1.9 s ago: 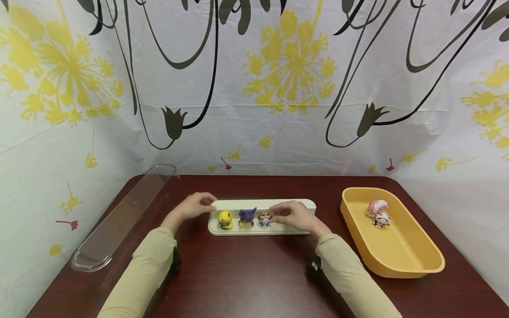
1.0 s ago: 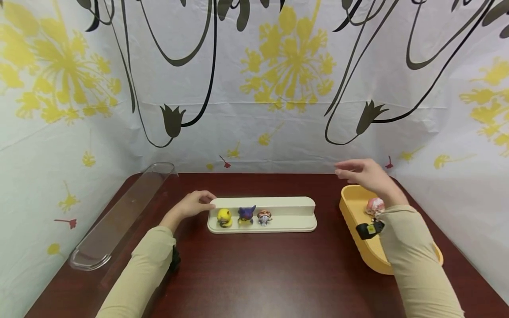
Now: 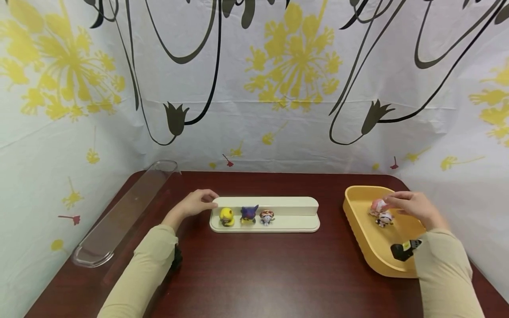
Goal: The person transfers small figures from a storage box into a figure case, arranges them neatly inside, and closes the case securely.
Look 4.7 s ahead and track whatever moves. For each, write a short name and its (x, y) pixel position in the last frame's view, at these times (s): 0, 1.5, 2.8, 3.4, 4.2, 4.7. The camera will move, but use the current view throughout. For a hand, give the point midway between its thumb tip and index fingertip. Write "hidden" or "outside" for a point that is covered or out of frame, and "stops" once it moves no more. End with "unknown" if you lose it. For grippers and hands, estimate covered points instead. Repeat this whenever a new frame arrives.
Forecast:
small white and purple figure: (385, 218) (383, 219) (382, 214) (372, 197) (337, 187) (316, 193)
right hand: (389, 199) (390, 217) (388, 211) (378, 192) (342, 184) (320, 190)

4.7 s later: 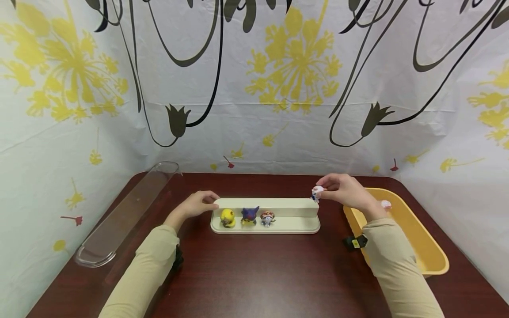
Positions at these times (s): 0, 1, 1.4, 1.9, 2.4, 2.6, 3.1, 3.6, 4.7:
small white and purple figure: (317, 193) (289, 213) (284, 217) stops
right hand: (321, 191) (293, 212) (289, 216) (288, 217) (288, 216) (288, 216) (297, 207) (323, 181) (382, 185)

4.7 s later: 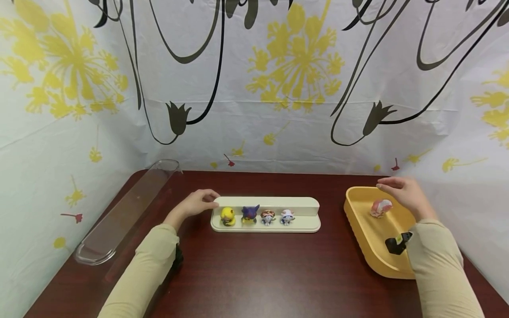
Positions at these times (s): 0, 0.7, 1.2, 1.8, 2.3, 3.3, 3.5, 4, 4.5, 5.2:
pink and white figure: (381, 208) (381, 208) (379, 208) (377, 208) (376, 210) (374, 207) (373, 203) (370, 189) (351, 181) (322, 191)
right hand: (383, 184) (391, 196) (389, 198) (382, 203) (383, 207) (379, 203) (379, 199) (376, 186) (356, 177) (327, 187)

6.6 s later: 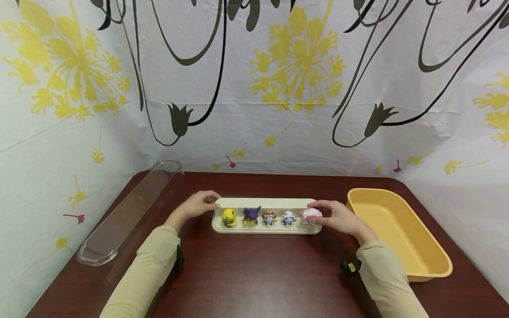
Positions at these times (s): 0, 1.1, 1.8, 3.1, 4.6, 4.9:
left hand: (225, 202) (225, 203) (224, 203) (220, 191) (136, 214) (142, 222)
right hand: (314, 214) (313, 215) (313, 214) (332, 208) (325, 229) (325, 229)

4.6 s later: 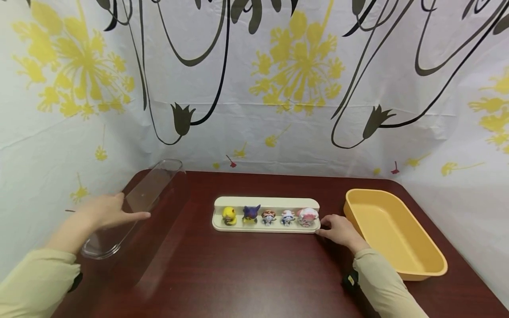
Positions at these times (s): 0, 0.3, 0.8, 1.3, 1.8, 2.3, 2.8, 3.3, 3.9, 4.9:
clear plastic case cover: (138, 213) (138, 213) (142, 210) (148, 208) (161, 181) (212, 163) (248, 159) (263, 164) (268, 176) (271, 186)
left hand: (139, 210) (145, 218) (146, 213) (147, 199) (157, 169) (204, 149) (239, 143) (257, 150) (264, 159) (268, 167)

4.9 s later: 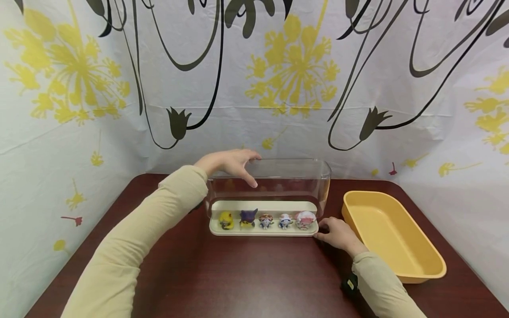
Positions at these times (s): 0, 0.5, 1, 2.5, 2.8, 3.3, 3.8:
clear plastic case cover: (267, 189) (268, 191) (268, 193) (267, 204) stops
left hand: (265, 170) (266, 173) (266, 175) (266, 187) (266, 190) stops

